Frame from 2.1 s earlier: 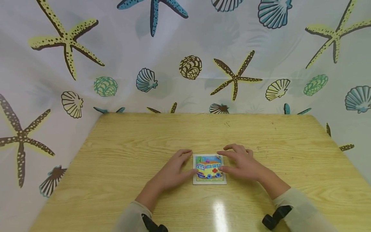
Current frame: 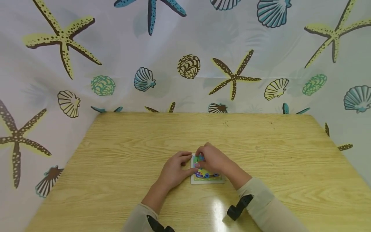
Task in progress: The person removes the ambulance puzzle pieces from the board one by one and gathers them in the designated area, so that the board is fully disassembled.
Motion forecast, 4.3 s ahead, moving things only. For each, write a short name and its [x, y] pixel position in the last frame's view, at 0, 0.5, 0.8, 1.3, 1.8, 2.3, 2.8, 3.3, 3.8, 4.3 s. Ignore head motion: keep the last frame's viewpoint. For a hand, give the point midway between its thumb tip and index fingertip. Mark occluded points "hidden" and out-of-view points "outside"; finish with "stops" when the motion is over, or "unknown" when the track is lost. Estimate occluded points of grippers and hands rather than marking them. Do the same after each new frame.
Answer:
green corner puzzle piece: [198, 159] [197, 159] [198, 158] [200, 159] [205, 159] [215, 153] [224, 153] [226, 155] stops
right hand: [186, 156] [185, 155] [187, 154] [189, 154] [194, 152] [203, 148] [211, 147] [214, 150] [214, 147] [212, 147]

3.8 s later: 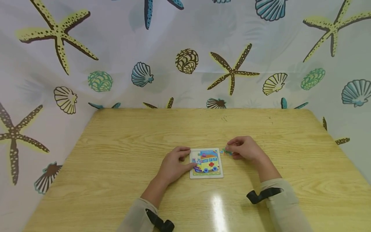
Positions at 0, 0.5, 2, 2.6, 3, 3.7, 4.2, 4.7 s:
right hand: [213, 143] [210, 143] [192, 151] [190, 152] [190, 152] [193, 148] [193, 148] [196, 146]

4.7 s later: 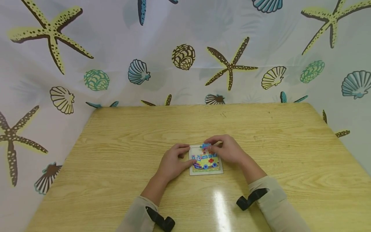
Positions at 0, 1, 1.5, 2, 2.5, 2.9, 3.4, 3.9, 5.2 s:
blue and red edge puzzle piece: [206, 147] [217, 141] [227, 140] [232, 140] [236, 143] [236, 144] stops
right hand: [195, 143] [204, 138] [212, 137] [217, 136] [221, 139] [221, 139] [217, 134] [208, 135] [199, 150]

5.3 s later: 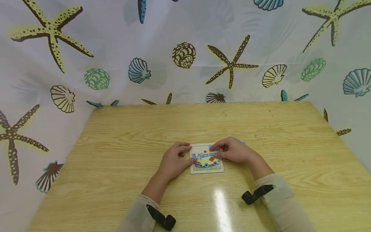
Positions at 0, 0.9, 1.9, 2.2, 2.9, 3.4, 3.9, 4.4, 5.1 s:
blue corner puzzle piece with orange stripe: [214, 149] [213, 148] [214, 147] [216, 148] [219, 146] [223, 142] [229, 140] [235, 138] [246, 138]
right hand: [199, 149] [199, 149] [202, 142] [202, 141] [207, 138] [212, 137] [218, 134] [223, 134] [233, 132]

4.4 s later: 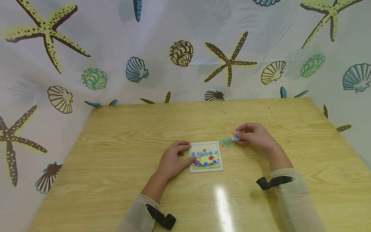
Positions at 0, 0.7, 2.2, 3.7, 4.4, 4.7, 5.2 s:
blue corner puzzle piece with orange stripe: [234, 137] [245, 136] [254, 139] hidden hidden hidden hidden
right hand: [222, 132] [232, 130] [237, 130] [224, 126] [218, 128] [215, 129] [210, 132]

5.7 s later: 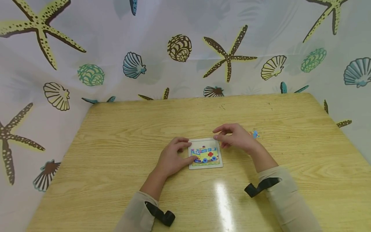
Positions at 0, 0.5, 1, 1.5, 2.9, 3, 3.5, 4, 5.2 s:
ambulance windshield puzzle piece: [195, 153] [195, 153] [195, 153] [195, 153] [196, 151] [196, 151] [201, 148] [209, 143] [225, 140]
right hand: [202, 133] [196, 137] [189, 145] [187, 147] [188, 145] [188, 144] [192, 141] [201, 136] [215, 135]

